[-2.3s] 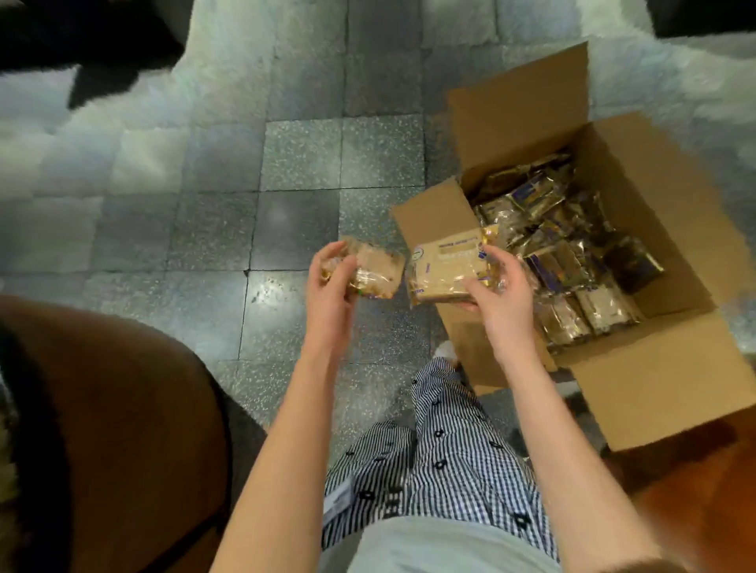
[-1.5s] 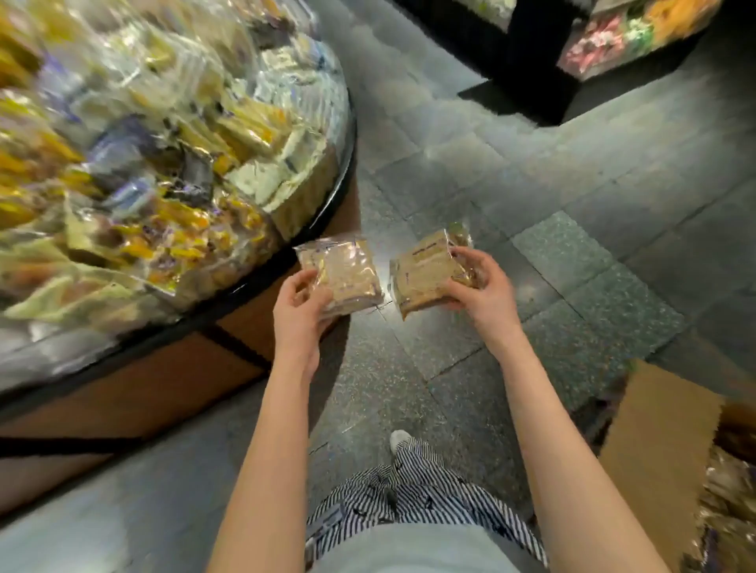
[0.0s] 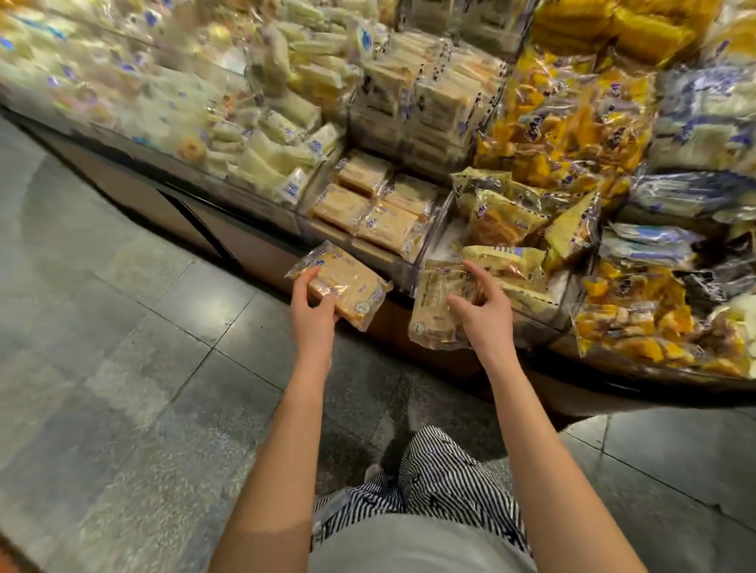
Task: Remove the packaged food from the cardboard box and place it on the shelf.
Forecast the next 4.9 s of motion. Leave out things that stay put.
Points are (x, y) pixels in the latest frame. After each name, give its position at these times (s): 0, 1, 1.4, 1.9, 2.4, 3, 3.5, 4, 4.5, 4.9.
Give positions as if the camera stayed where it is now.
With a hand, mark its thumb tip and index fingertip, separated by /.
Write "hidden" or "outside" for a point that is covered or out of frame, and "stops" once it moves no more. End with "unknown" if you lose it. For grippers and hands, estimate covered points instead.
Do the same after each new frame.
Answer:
wrapped tan toast packet: (343, 285) (349, 211) (344, 203) (343, 201) (345, 203) (337, 201) (337, 201) hidden hidden hidden
wrapped tan toast packet: (445, 305) (408, 186) (409, 187) (414, 189) (413, 186) (412, 186) (412, 186) hidden hidden hidden
left hand: (331, 295)/(322, 267) (350, 213)/(329, 193) (372, 221)/(368, 195) (361, 213)/(355, 190) (359, 211)/(348, 185) (386, 168)/(390, 152) (533, 249)/(554, 240) outside outside outside
right hand: (453, 294)/(465, 259) (423, 178)/(408, 166) (405, 185)/(412, 178) (393, 193)/(406, 181) (392, 188)/(404, 179) (414, 193)/(420, 188) (553, 314)/(582, 315) outside outside outside

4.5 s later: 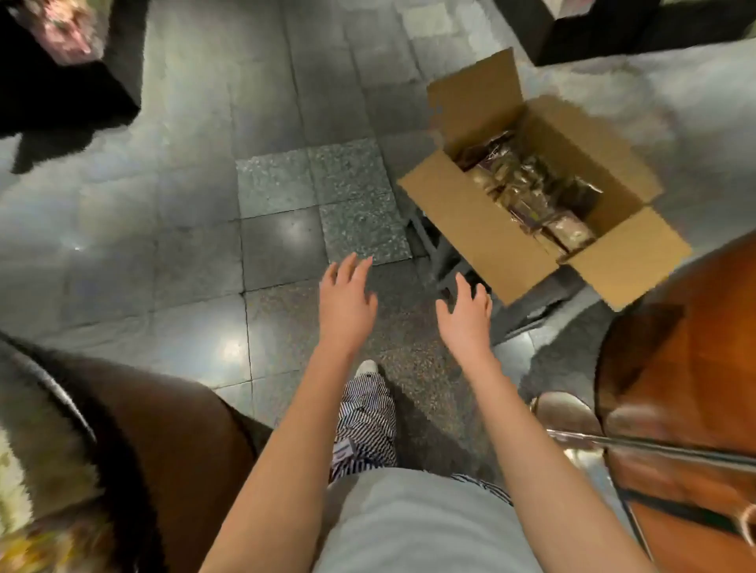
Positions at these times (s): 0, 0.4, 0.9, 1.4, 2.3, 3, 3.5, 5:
wrapped tan toast packet: hidden (500, 160) (500, 160) (500, 160) (508, 157) (495, 121) (430, 133) outside
wrapped tan toast packet: hidden (528, 212) (528, 212) (528, 212) (533, 203) (545, 146) (483, 130) outside
left hand: (370, 290)/(364, 255) (414, 197)/(416, 175) (481, 166)/(480, 156) (504, 172)/(506, 164) (509, 176)/(514, 153) (495, 128)/(500, 102) (437, 126)/(427, 112) outside
right hand: (441, 298)/(461, 273) (468, 235)/(491, 223) (534, 204)/(549, 197) (550, 200)/(561, 191) (535, 208)/(539, 203) (553, 154)/(552, 138) (503, 136)/(490, 122) outside

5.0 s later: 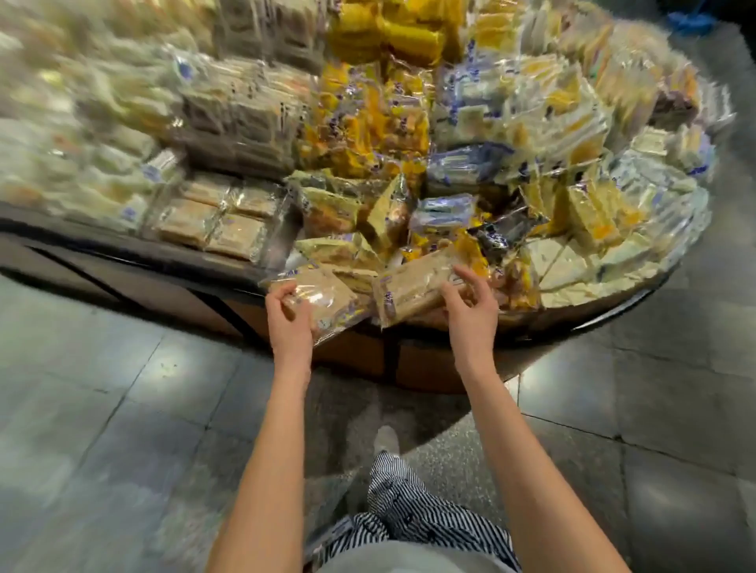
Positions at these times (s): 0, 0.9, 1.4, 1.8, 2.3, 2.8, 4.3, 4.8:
wrapped tan toast packet: (319, 302) (140, 224) (129, 180) (133, 178) (135, 169) (163, 158) (170, 166) hidden
wrapped tan toast packet: (418, 287) (251, 219) (230, 224) (237, 232) (235, 228) (232, 231) (232, 231) hidden
left hand: (307, 306)/(298, 287) (147, 241)/(130, 224) (146, 201)/(138, 184) (153, 202)/(148, 185) (165, 196)/(162, 180) (194, 190)/(182, 178) (337, 241)/(346, 217) (584, 493)/(627, 483)
right hand: (442, 281)/(449, 267) (261, 207)/(269, 202) (235, 223)/(255, 221) (222, 242)/(239, 231) (222, 225)/(236, 220) (234, 204)/(247, 197) (385, 298)/(403, 287) outside

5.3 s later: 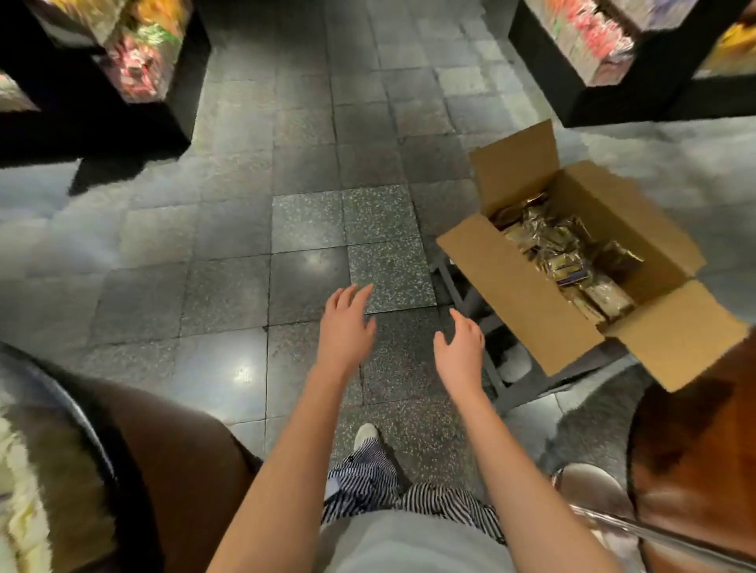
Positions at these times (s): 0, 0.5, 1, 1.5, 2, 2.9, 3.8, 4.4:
wrapped tan toast packet: (520, 237) (520, 237) (520, 237) (520, 237) (522, 236) (544, 194) (300, 254) outside
wrapped tan toast packet: hidden hidden (537, 284) (537, 284) (536, 283) (581, 231) (380, 239) (145, 519)
left hand: (369, 313)/(365, 280) (450, 265)/(456, 240) (522, 222)/(519, 210) (535, 234)/(541, 224) (514, 246)/(519, 238) (528, 193)/(534, 188) (284, 268)/(273, 255) outside
right hand: (440, 330)/(454, 309) (505, 298)/(523, 292) (574, 260)/(587, 258) (560, 274)/(558, 266) (548, 279)/(541, 264) (595, 227)/(604, 214) (390, 229)/(383, 197) (140, 507)/(79, 495)

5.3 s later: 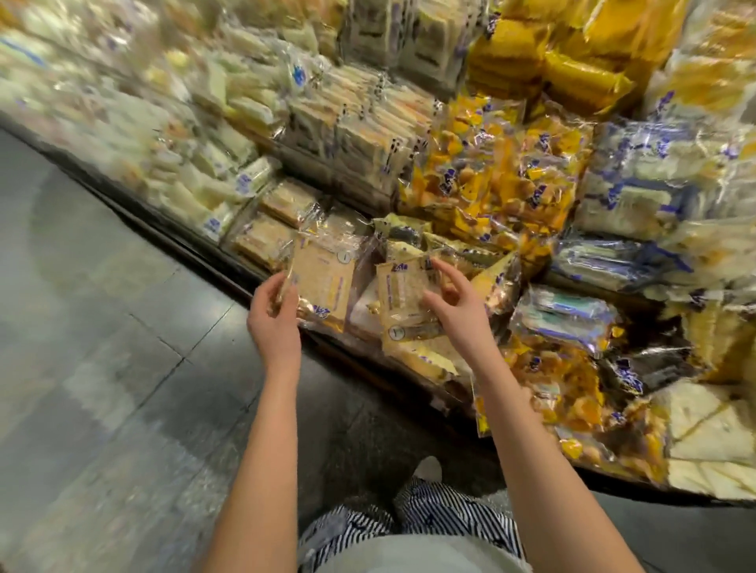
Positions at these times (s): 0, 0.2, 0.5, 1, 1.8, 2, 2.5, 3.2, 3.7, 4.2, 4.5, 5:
wrapped tan toast packet: (321, 279) (285, 277) (252, 237) (241, 217) (266, 238) (270, 238) (277, 240) (274, 239) (267, 239) (267, 239) hidden hidden
wrapped tan toast packet: (410, 300) (379, 286) (345, 250) (321, 232) (347, 228) (346, 227) (334, 221) (332, 224) (332, 224) (332, 224) hidden hidden
left hand: (293, 285)/(288, 272) (253, 279)/(249, 270) (225, 229)/(220, 221) (210, 193)/(216, 188) (247, 203)/(257, 201) (252, 212)/(261, 205) (284, 237)/(270, 211) (279, 252)/(287, 226) (353, 244)/(365, 225) (540, 462)/(573, 429) outside outside
right hand: (427, 290)/(432, 254) (390, 274)/(394, 240) (347, 241)/(353, 210) (331, 226)/(322, 199) (314, 227)/(323, 211) (319, 224)/(327, 210) (319, 232)/(329, 219) (310, 253)/(324, 239) (380, 288)/(403, 272) (576, 538)/(622, 535) outside outside

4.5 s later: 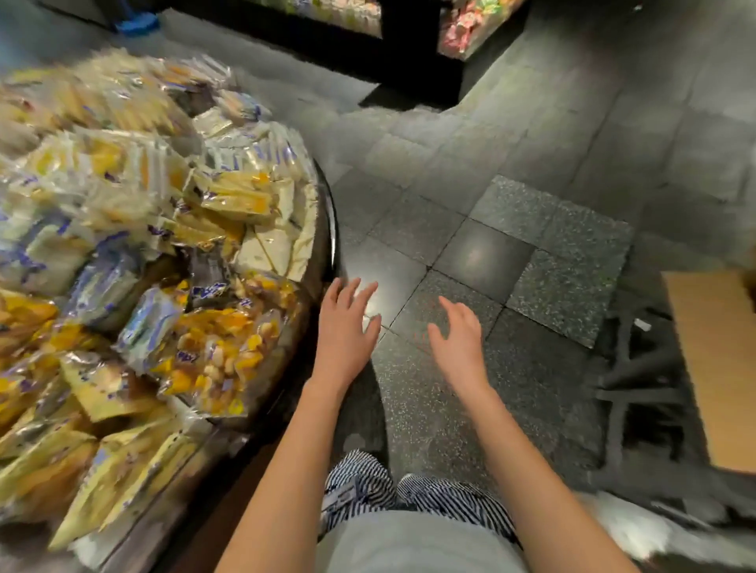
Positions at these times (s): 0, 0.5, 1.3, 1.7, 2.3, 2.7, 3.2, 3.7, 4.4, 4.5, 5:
wrapped tan toast packet: hidden outside outside outside outside outside outside outside outside outside (694, 251)
wrapped tan toast packet: hidden outside outside outside outside outside outside outside outside outside (745, 300)
left hand: (374, 315)/(371, 285) (563, 257)/(577, 233) (748, 264)/outside outside outside outside outside outside outside outside (686, 250)/(679, 238)
right hand: (434, 325)/(442, 298) (608, 296)/(630, 281) outside outside outside outside outside outside outside outside (740, 298)/outside

